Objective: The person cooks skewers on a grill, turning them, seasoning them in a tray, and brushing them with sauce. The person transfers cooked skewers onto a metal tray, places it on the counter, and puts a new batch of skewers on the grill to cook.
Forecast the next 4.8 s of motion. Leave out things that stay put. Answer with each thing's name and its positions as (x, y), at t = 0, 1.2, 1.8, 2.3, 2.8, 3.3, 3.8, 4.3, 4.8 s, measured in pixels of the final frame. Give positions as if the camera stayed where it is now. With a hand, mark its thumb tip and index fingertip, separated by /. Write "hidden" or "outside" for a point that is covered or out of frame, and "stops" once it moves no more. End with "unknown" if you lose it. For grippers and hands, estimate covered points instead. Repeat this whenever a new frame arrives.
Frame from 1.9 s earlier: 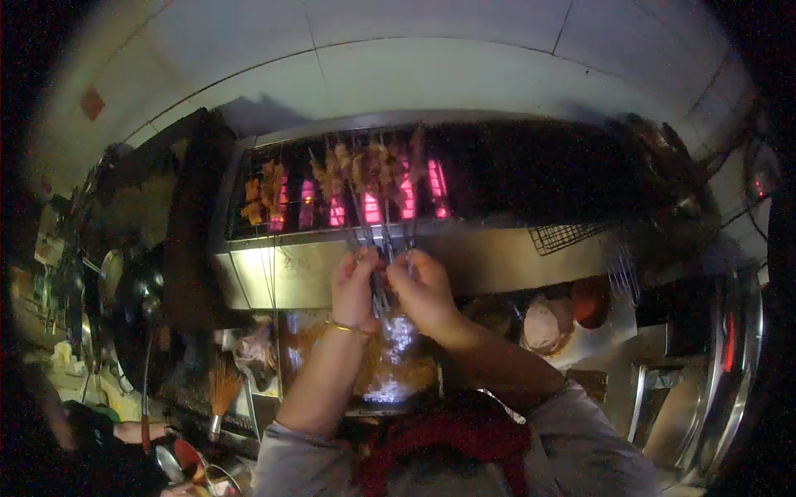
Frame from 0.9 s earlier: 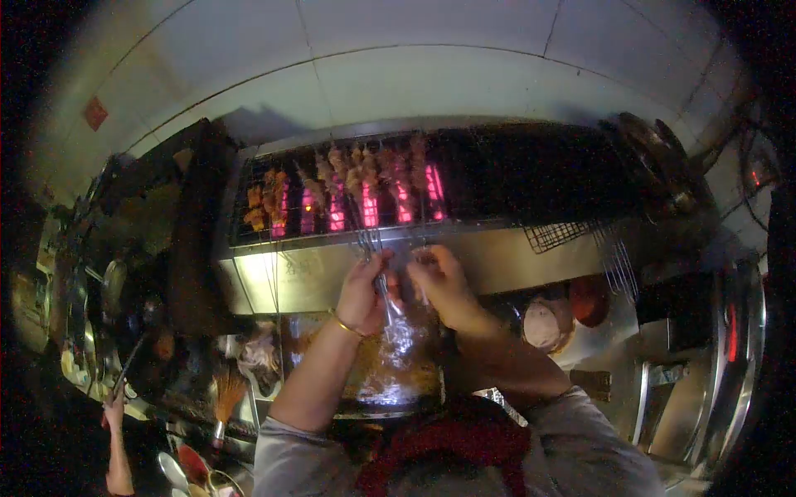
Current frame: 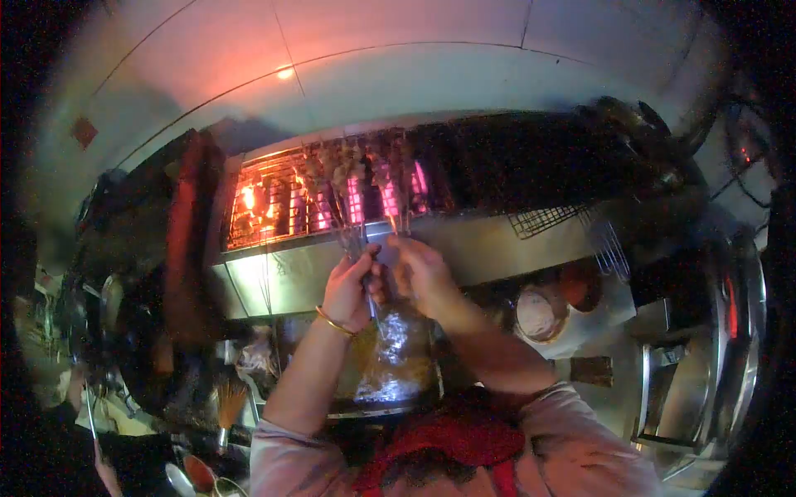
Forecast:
bunch of orange-yellow food skewers: (255, 215) (296, 201) (279, 209) (302, 386) outside outside stops
left hand: (363, 252)/(374, 249) (299, 257)/(310, 246) (285, 269)/(301, 263) (353, 424)/(357, 415) outside outside (400, 368)/(370, 349) (348, 258)/(319, 256) (346, 253)/(359, 243)
right hand: (404, 242)/(392, 245) (531, 321)/(521, 321) (503, 341)/(494, 340) (479, 392)/(469, 392) (475, 460)/(465, 459) (482, 464)/(473, 459) (510, 387)/(498, 378) (525, 342)/(514, 335) (473, 358)/(466, 346)

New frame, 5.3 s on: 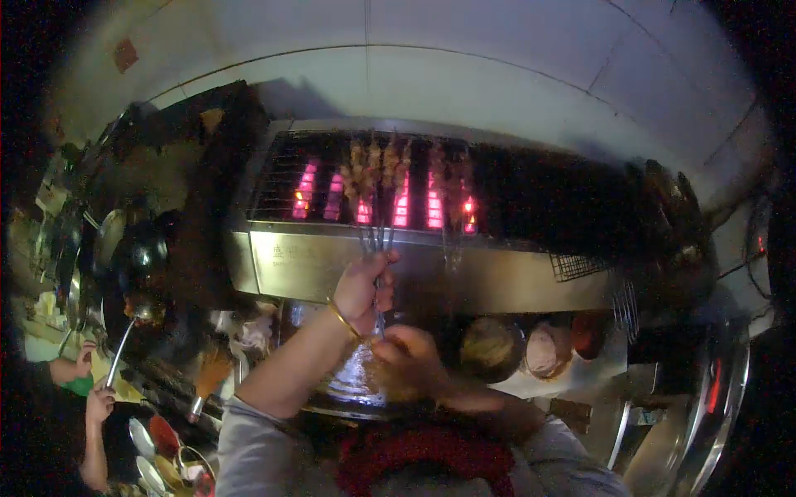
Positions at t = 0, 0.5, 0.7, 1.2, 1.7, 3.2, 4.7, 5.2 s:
bunch of pale meat skewers: (376, 181) (383, 179) (382, 180) (372, 174) (374, 212) stops
bunch of dark red meat skewers: (450, 186) (450, 186) (450, 186) (462, 174) (442, 190) (396, 369) (409, 365) (411, 368)
left hand: (383, 256)/(397, 259) (383, 269)/(395, 269) (379, 267)/(391, 268) (395, 262)/(396, 255) (356, 276)/(379, 278) (412, 420)/(413, 417) (415, 421)/(424, 416) (421, 424)/(425, 416)
right hand: (378, 347)/(381, 345) (441, 323)/(445, 315) (480, 285)/(495, 262) (486, 262)/(489, 240) (447, 273)/(434, 261) (469, 354)/(467, 348) (580, 336)/(581, 334) (557, 335)/(550, 333)

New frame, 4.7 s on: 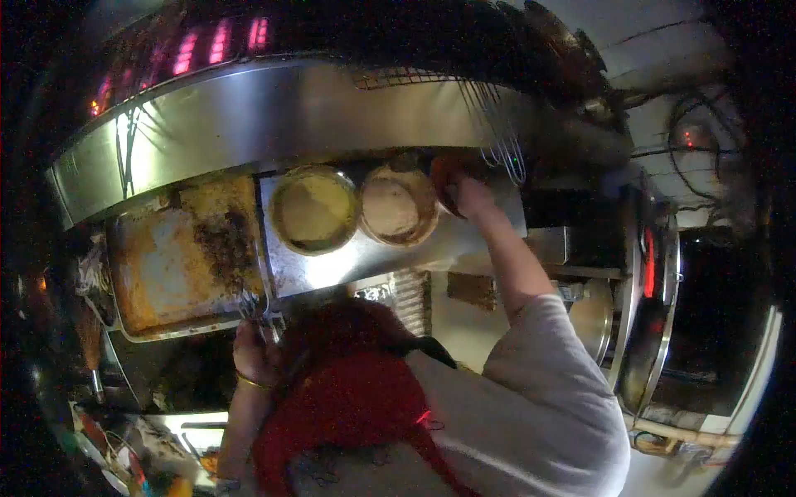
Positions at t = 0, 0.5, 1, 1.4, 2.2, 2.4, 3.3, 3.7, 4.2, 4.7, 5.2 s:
bunch of dark red meat skewers: (229, 252) (224, 257) (217, 256) (210, 266) hidden hidden (571, 32) (580, 35) hidden (72, 117) (100, 91)
left hand: (250, 322)/(260, 314) (252, 325)/(257, 313) (249, 327)/(246, 315) (243, 330)/(248, 322) (173, 347)/(159, 321) (170, 281)/(144, 245) (573, 55)/(570, 58) (585, 58)/(586, 63) (69, 139)/(75, 131) (72, 163)/(82, 153) (138, 145)/(107, 126)
right hand: (449, 181)/(452, 179) (399, 173)/(393, 174) (217, 207)/(219, 209) (214, 218)/(215, 212) (565, 106)/(569, 88) (604, 64)/(606, 60) (669, 41)/(665, 40) (676, 46)/(674, 44) (599, 94)/(609, 72) (513, 83)/(509, 49) (415, 142)/(415, 100)

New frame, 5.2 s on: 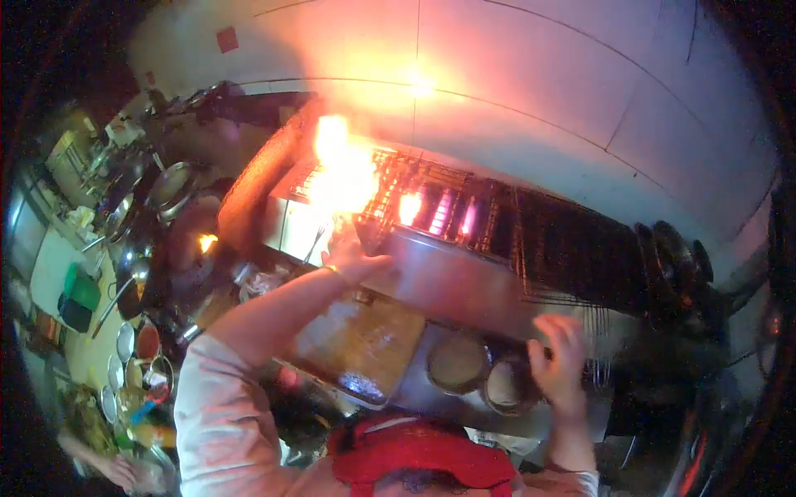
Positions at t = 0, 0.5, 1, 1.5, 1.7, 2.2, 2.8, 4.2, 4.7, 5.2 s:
bunch of pale meat skewers: (396, 193) (404, 180) (419, 195) stops
bunch of dark red meat skewers: (342, 186) (342, 186) (342, 186) (342, 186) (353, 189) (368, 182) (369, 184) (242, 446) stops
left hand: (376, 256)/(356, 225) (366, 232)/(362, 227) (406, 248)/(420, 250) (309, 260)/(311, 253) (332, 230)/(318, 210) (345, 224)/(354, 226) (357, 230)/(366, 232) (283, 488)/(285, 485) (347, 428)/(324, 407) (398, 250)/(375, 234)
right hand: (535, 344)/(542, 323) (536, 393)/(541, 379) (504, 391)/(507, 379) (510, 392)/(511, 382) (512, 385)/(511, 375) (514, 397)/(513, 385) (477, 391)/(478, 380) (408, 475)/(398, 468) (468, 442)/(462, 434) (511, 425)/(508, 413)

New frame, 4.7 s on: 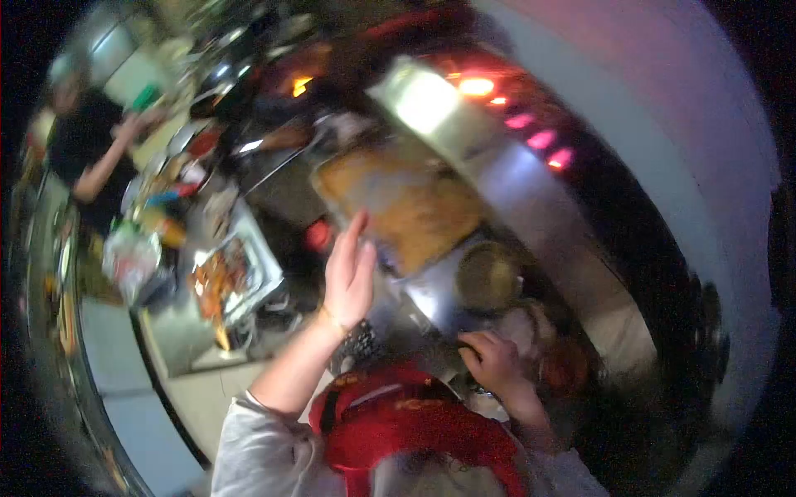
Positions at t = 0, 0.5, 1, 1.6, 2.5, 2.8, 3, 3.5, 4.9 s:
bunch of pale meat skewers: (516, 106) (533, 105) (343, 119) (336, 145) (400, 205) (405, 204) (389, 189) (399, 187) (414, 210)
left hand: (370, 247)/(360, 215) (495, 137)/(481, 115) (355, 168)/(359, 175) (352, 199)/(358, 202) (367, 253)/(372, 261) (334, 234)/(333, 235) (333, 225)/(332, 220) (338, 228)/(352, 206) (382, 253)/(386, 257)
right hand: (466, 351)/(466, 338) (512, 363)/(516, 349) (435, 270)/(443, 250) (387, 246)/(384, 233) (428, 171)/(427, 170) (432, 151)/(430, 143) (445, 194)/(447, 181) (388, 281)/(396, 263) (416, 203)/(420, 167)

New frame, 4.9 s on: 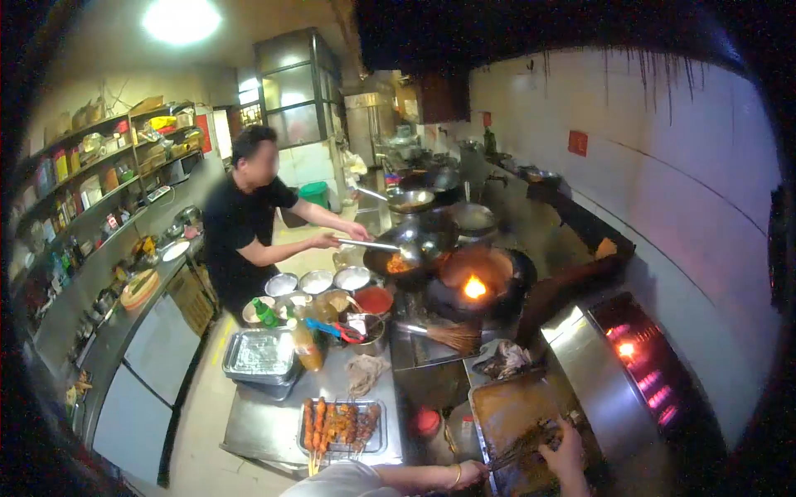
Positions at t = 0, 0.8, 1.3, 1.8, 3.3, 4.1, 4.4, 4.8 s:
bunch of pale meat skewers: (532, 442) (512, 440) (619, 358) hidden (691, 365) (649, 371) stops
left hand: (489, 469)/(491, 473) (469, 475)/(475, 474) (570, 421)/(571, 416) unknown

